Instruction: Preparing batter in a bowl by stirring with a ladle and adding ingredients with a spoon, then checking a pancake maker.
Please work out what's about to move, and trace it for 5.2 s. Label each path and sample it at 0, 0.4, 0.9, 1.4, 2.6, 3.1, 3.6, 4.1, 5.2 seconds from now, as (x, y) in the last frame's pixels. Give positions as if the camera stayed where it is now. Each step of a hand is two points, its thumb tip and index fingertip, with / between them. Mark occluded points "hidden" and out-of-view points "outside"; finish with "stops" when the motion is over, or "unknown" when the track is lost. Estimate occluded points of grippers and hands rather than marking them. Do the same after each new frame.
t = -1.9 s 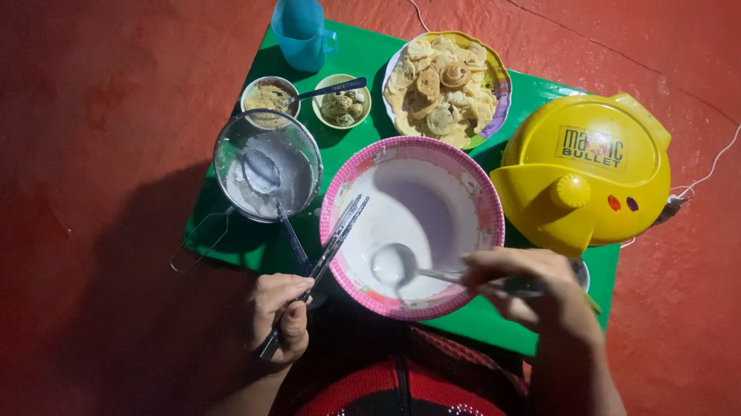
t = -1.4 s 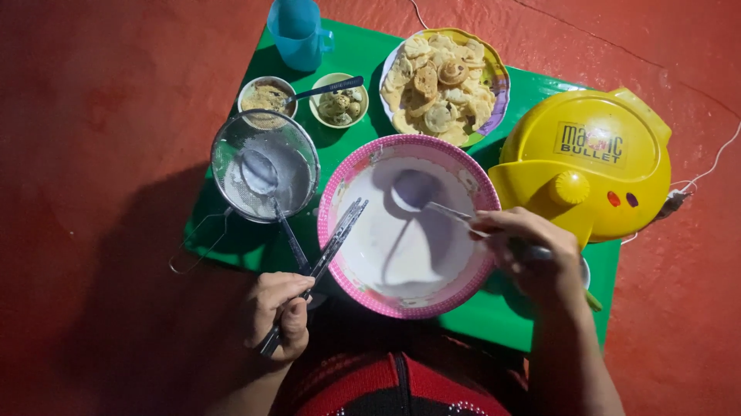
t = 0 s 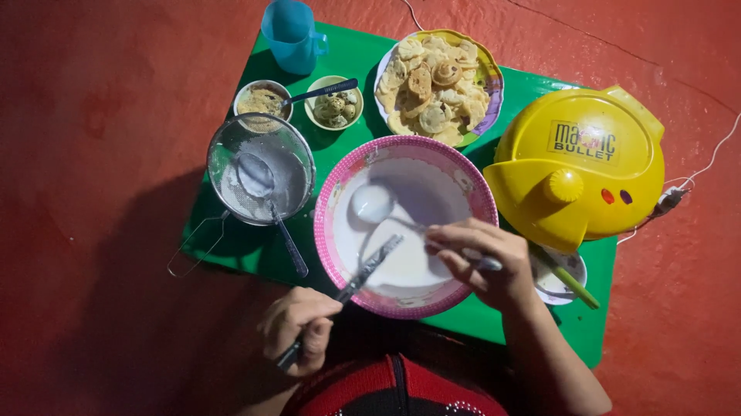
metal ladle: (419, 230) (479, 245) (449, 236) (429, 239) (561, 180) (436, 230) (444, 222) (413, 233) (440, 232)
pair of black chopsticks: (344, 297) (348, 297) (336, 299) (348, 300) (341, 298) (353, 298) (359, 306) (359, 306) (340, 300)
left hand: (321, 324)/(335, 307) (328, 324)/(340, 308) (314, 324)/(326, 307) (326, 324)/(341, 309) (319, 321)/(333, 306) (333, 323)/(344, 309) (338, 331)/(350, 317) (339, 330)/(352, 314) (318, 318)/(330, 306)
right hand: (441, 255)/(437, 235) (496, 264)/(492, 246) (479, 265)/(467, 247) (460, 265)/(449, 247) (698, 335)/(672, 328) (467, 258)/(454, 241) (459, 243)/(458, 229) (438, 257)/(433, 237) (465, 256)/(459, 237)

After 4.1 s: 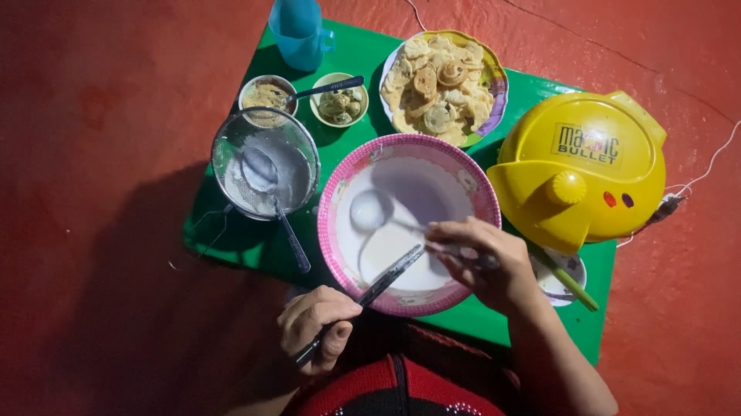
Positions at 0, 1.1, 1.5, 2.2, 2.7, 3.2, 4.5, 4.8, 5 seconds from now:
metal ladle: (417, 230) (445, 230) (489, 218) (489, 226) (449, 234) (420, 233) (431, 218) (421, 258) (414, 227)
pair of black chopsticks: (362, 302) (344, 295) (341, 295) (323, 279) (311, 277) (313, 271) (340, 289) (346, 301) (348, 300)
left hand: (343, 325)/(355, 310) (322, 312)/(334, 301) (319, 312)/(333, 302) (302, 305)/(314, 287) (285, 310)/(300, 287) (290, 307)/(300, 283) (319, 313)/(333, 297) (326, 322)/(339, 311) (325, 320)/(338, 309)
right hand: (442, 255)/(437, 234) (469, 254)/(463, 236) (505, 212)/(506, 190) (526, 225)/(518, 208) (473, 254)/(467, 245) (441, 261)/(435, 248) (440, 243)/(438, 228) (436, 269)/(431, 245) (431, 257)/(425, 234)

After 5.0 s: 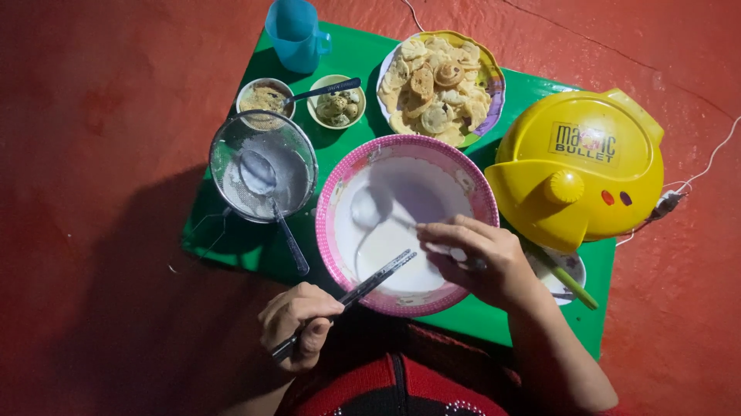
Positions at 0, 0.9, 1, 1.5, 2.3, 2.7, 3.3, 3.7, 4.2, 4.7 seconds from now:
metal ladle: (411, 228) (424, 236) (423, 255) (440, 268) (468, 234) (483, 238) (468, 243) (428, 266) (423, 273) (423, 273)
pair of black chopsticks: (345, 302) (307, 271) (310, 273) (311, 275) (319, 274) (316, 270) (325, 273) (345, 279) (350, 283) (354, 279)
left hand: (322, 322)/(336, 311) (283, 310)/(292, 287) (287, 309)/(296, 286) (291, 304)/(303, 285) (300, 300)/(311, 282) (300, 296)/(308, 278) (313, 300)/(320, 284) (349, 315)/(348, 297) (359, 318)/(357, 303) (363, 316)/(365, 299)
right hand: (428, 258)/(422, 234) (452, 259)/(442, 248) (456, 276)/(445, 260) (480, 276)/(470, 267) (484, 260)/(478, 250) (501, 266)/(494, 249) (486, 263)/(480, 249) (426, 337)/(417, 300) (476, 329)/(426, 281) (343, 85)/(354, 59)

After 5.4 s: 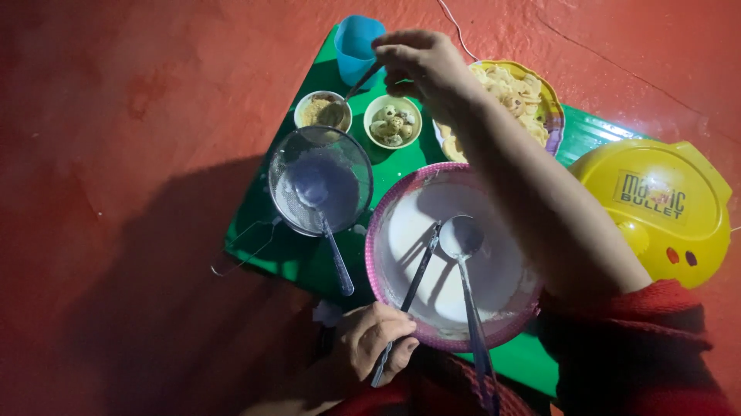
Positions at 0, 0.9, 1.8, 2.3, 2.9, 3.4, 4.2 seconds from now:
black-handled spoon: (357, 87) (355, 97) (480, 62) (527, 173) (502, 195) (500, 188) (389, 79)
right hand: (378, 56)/(372, 52) (364, 72)/(364, 84) (536, 29)/(513, 43) (568, 162)/(544, 158) (524, 191)/(510, 189) (539, 189)/(513, 179) (427, 49)/(413, 61)

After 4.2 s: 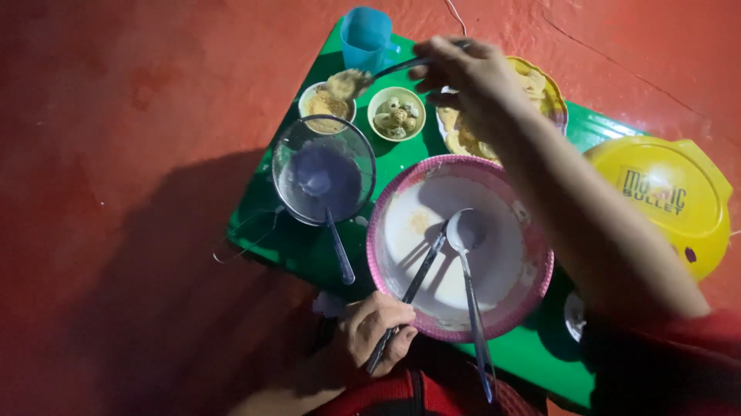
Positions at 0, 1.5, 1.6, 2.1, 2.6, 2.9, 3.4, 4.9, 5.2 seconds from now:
metal ladle: (471, 298) (471, 298) (471, 298) (471, 298) (521, 267) (469, 258) (466, 302) (456, 288) (525, 270)
pair of black chopsticks: (409, 296) (395, 302) (400, 303) (409, 306) (384, 313) (356, 288) (363, 277) (351, 273) (361, 274)
black-handled spoon: (394, 68) (373, 110) stops
left hand: (409, 331)/(413, 316) (399, 331)/(401, 313) (401, 336)/(402, 316) (407, 335)/(408, 318) (376, 339)/(382, 319) (339, 322)/(346, 298) (348, 302)/(355, 286) (327, 309)/(335, 291) (339, 307)/(346, 291)

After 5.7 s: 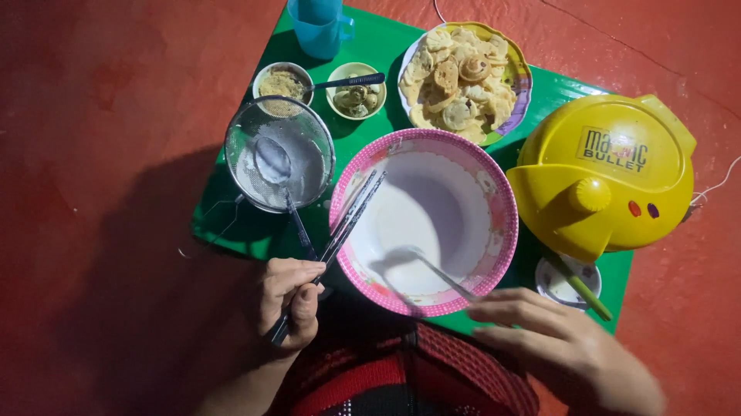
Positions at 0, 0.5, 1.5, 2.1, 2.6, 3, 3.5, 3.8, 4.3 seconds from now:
metal ladle: (457, 288) (445, 226) (466, 234) (466, 274) (489, 269) (435, 242) (501, 270) (443, 235) (476, 282)
pair of black chopsticks: (328, 257) (324, 256) (329, 258) (332, 260) (337, 262) (332, 260) (337, 270) (340, 285) (337, 294)
left hand: (305, 291)/(314, 273) (302, 289)/(309, 272) (310, 289)/(318, 274) (312, 293)/(320, 274) (322, 286)/(329, 271) (312, 298)/(322, 274) (321, 306)/(331, 279) (323, 307)/(335, 290) (327, 306)/(338, 287)
right hand: (508, 356)/(469, 330) (473, 300)/(445, 280) (479, 277)/(475, 258) (487, 296)/(488, 287) (496, 284)/(504, 285) (449, 277)/(455, 260) (520, 281)/(516, 277) (466, 263)/(466, 256) (503, 295)/(500, 294)

